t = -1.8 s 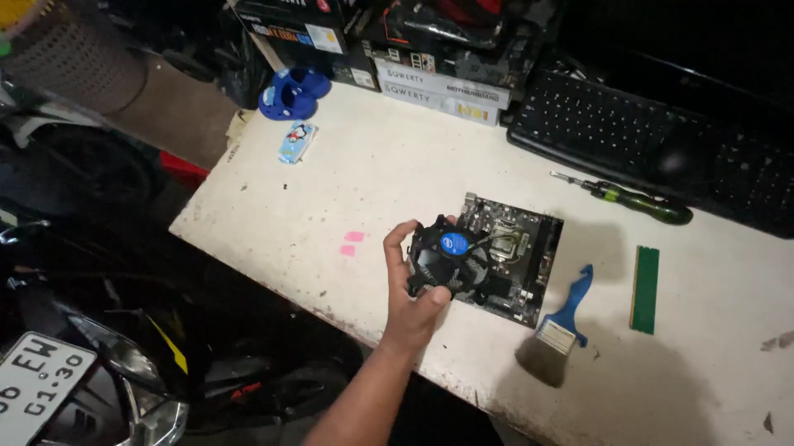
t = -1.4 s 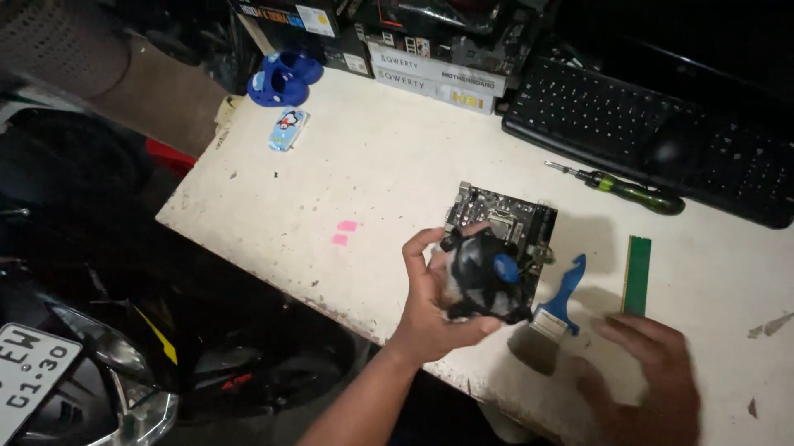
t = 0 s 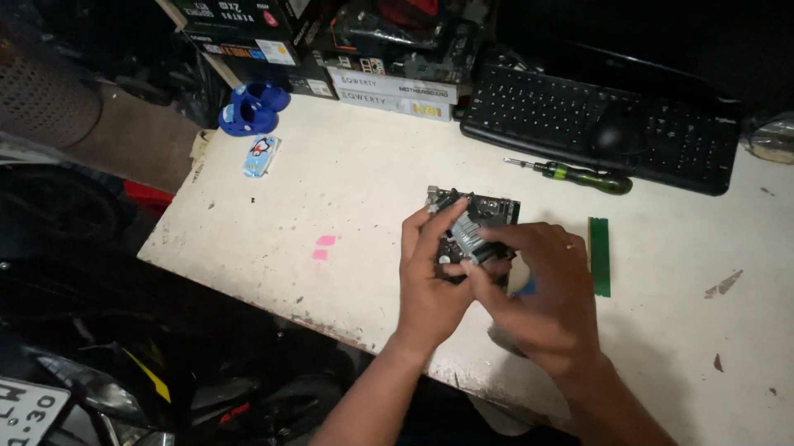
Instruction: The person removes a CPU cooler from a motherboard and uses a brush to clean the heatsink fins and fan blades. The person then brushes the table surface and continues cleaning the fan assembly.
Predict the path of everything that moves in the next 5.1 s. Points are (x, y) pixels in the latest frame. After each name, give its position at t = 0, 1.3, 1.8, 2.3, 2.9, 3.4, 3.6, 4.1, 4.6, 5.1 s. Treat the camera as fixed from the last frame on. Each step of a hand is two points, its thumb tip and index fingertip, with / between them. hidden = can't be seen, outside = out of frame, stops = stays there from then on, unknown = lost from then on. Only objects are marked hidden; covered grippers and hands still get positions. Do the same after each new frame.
black CPU cooler fan: (486, 245) (531, 268) (526, 259) (518, 243) (516, 230) (509, 226) (504, 220) (503, 230) (508, 231) (515, 235)
round finned aluminium heatsink: (468, 237) (506, 272) (503, 244) (492, 239) (494, 233) (489, 232) (484, 226) (481, 233) (485, 237) (490, 240)
left hand: (487, 264)/(466, 208) (519, 306)/(522, 250) (519, 251)/(491, 203) (512, 238)/(475, 208) (525, 250)/(485, 206) (523, 251)/(481, 208) (512, 250)/(471, 202) (508, 250)/(465, 207) (514, 255)/(473, 208) (517, 269)/(489, 210)
right hand: (471, 267)/(481, 233) (535, 281)/(559, 267) (511, 307)/(534, 236) (514, 270)/(542, 241) (518, 271)/(529, 255) (518, 271)/(528, 250) (524, 267)/(532, 261) (505, 273)/(523, 252) (510, 266)/(532, 239) (512, 290)/(533, 281)

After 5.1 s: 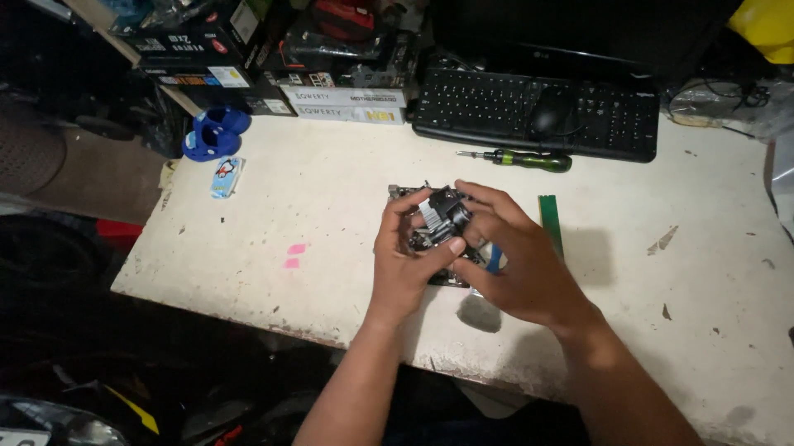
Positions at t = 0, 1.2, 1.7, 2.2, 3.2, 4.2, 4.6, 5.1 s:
black CPU cooler fan: (454, 213) (550, 213) (598, 238) (581, 278) stops
round finned aluminium heatsink: (433, 221) (392, 233) (375, 239) (434, 261) (398, 223) (312, 187) (302, 183) (274, 184)
blue-handled paintbrush: (489, 275) (489, 275) (489, 275) (489, 275) (489, 275) (489, 275) (493, 269) (430, 191)
left hand: (459, 243)/(430, 194) (361, 242)/(384, 193) (344, 249)/(366, 203) (410, 271)/(427, 224) (355, 220)/(403, 189) (292, 198)/(307, 161) (275, 196)/(302, 152) (241, 195)/(279, 159)
right hand: (456, 263)/(473, 252) (581, 191)/(575, 206) (620, 219)/(616, 232) (606, 257)/(602, 269) (608, 262)/(619, 269) (473, 283)/(506, 252) (485, 290)/(511, 241) (410, 201)/(429, 189)

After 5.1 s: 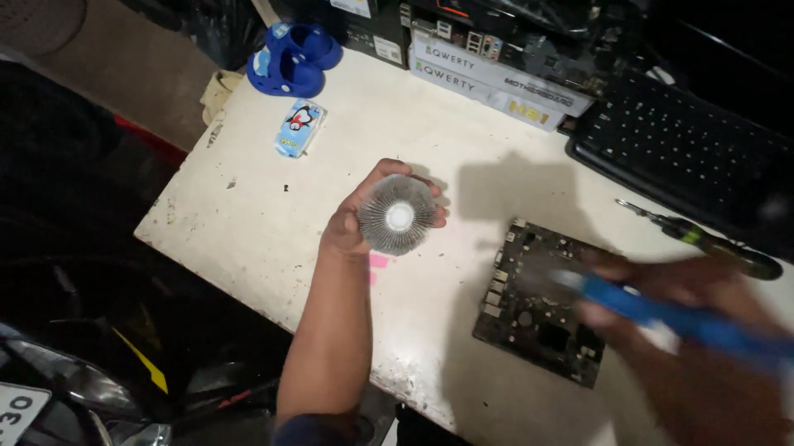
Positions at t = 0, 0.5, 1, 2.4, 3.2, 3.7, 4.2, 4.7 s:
round finned aluminium heatsink: (398, 216) (420, 217) (425, 215) (417, 182) (431, 228) (435, 225) (430, 223) (412, 224)
blue-handled paintbrush: (627, 301) (511, 242) (530, 220) (516, 199) (531, 256) (533, 260) (532, 253) (512, 246)
left hand: (352, 223)/(410, 175) (394, 240)/(431, 177) (412, 246)/(435, 182) (427, 226)/(405, 166) (409, 227)/(445, 187) (426, 214)/(455, 194) (422, 203)/(455, 196) (413, 194)/(436, 201)
right hand: (589, 302)/(616, 289) (473, 248)/(494, 238) (488, 216)/(512, 196) (482, 204)/(489, 182) (492, 247)/(507, 225) (502, 257)/(512, 236) (501, 248)/(523, 234) (481, 244)/(493, 223)

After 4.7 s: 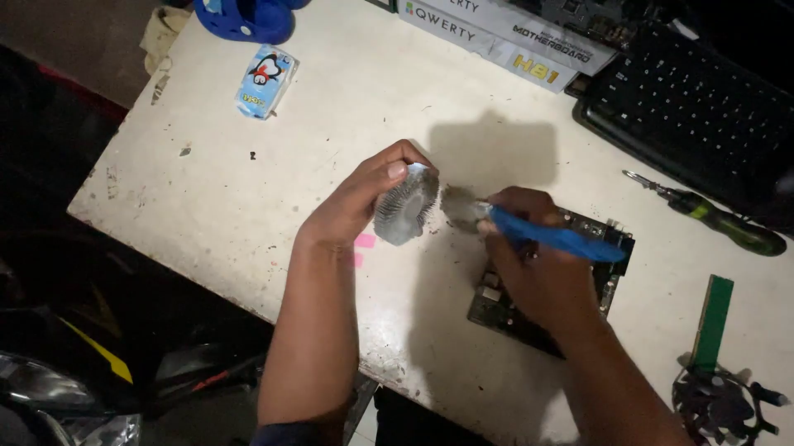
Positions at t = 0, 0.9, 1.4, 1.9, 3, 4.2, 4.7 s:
round finned aluminium heatsink: (406, 204) (397, 202) (394, 197) (400, 199) (392, 173) (382, 183) (378, 185)
blue-handled paintbrush: (519, 229) (486, 223) (520, 197) (479, 152) (557, 192) (489, 218) (483, 222)
left hand: (409, 169)/(433, 176) (404, 159)/(425, 172) (390, 152)/(421, 175) (336, 159)/(421, 165) (415, 223)/(394, 116) (369, 204)/(398, 137) (366, 174)/(403, 159)
right hand: (483, 227)/(498, 203) (468, 218)/(465, 206) (480, 186)/(473, 175) (431, 170)/(426, 180) (572, 157)/(510, 152) (438, 209)/(443, 187) (444, 193)/(445, 179)

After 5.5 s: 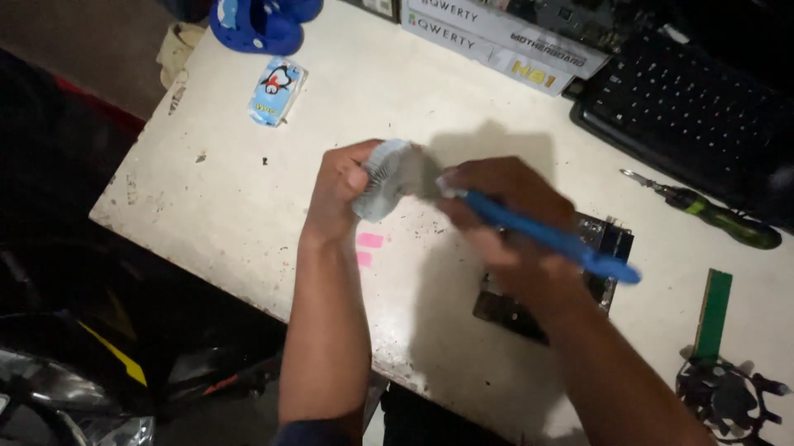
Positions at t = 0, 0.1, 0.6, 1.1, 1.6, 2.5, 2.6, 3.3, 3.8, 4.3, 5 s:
round finned aluminium heatsink: (385, 180) (386, 181) (394, 180) (407, 154) (408, 165) (399, 156) (400, 157) (416, 177) (400, 162) (406, 162) (377, 133)
blue-handled paintbrush: (499, 213) (473, 222) (476, 212) (546, 165) (539, 164) (527, 160) (527, 158) (555, 120) (520, 179) (540, 173) (513, 187)
left hand: (366, 167)/(410, 165) (365, 169)/(412, 162) (383, 172)/(423, 151) (410, 177)/(420, 131) (414, 216)/(397, 121) (419, 201)/(381, 139) (418, 200)/(384, 139) (416, 216)/(418, 132) (427, 201)/(402, 113) (418, 202)/(404, 128) (407, 172)/(331, 82)
right hand: (443, 193)/(444, 180) (436, 199)/(430, 182) (446, 173)/(453, 156) (502, 149)/(517, 134) (488, 159)/(504, 140) (478, 140)/(488, 118) (470, 149)/(481, 127) (503, 114)/(508, 101) (477, 172)/(480, 154) (494, 162)/(499, 143) (482, 180)/(482, 165)

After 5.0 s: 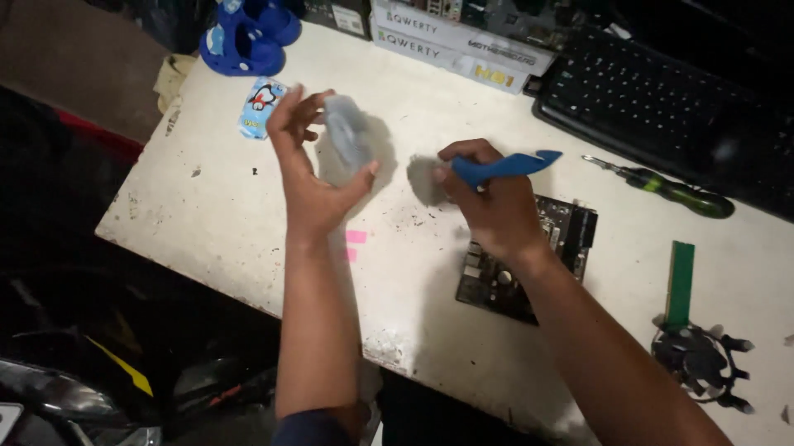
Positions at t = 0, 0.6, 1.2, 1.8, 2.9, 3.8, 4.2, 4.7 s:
round finned aluminium heatsink: (349, 134) (351, 214) (583, 333) (783, 354) (772, 373) hidden hidden hidden
blue-handled paintbrush: (474, 172) (671, 225) (619, 347) outside outside (747, 379) (586, 178) (412, 237)
black motherboard: (526, 258) (526, 258) (526, 258) (537, 263) (566, 271) (606, 285) stops
left hand: (377, 165)/(301, 90) (381, 267)/(306, 206) (602, 395)/(577, 342) (537, 319)/(520, 269) (533, 300)/(531, 283) (373, 168)/(363, 155) (188, 138)/(184, 137) (171, 134)/(186, 141)
right hand: (444, 168)/(445, 156) (670, 210)/(614, 175) (572, 401)/(599, 290) (772, 372)/outside (772, 400)/outside (777, 412)/(758, 355) (561, 172)/(561, 161) (395, 238)/(389, 227)

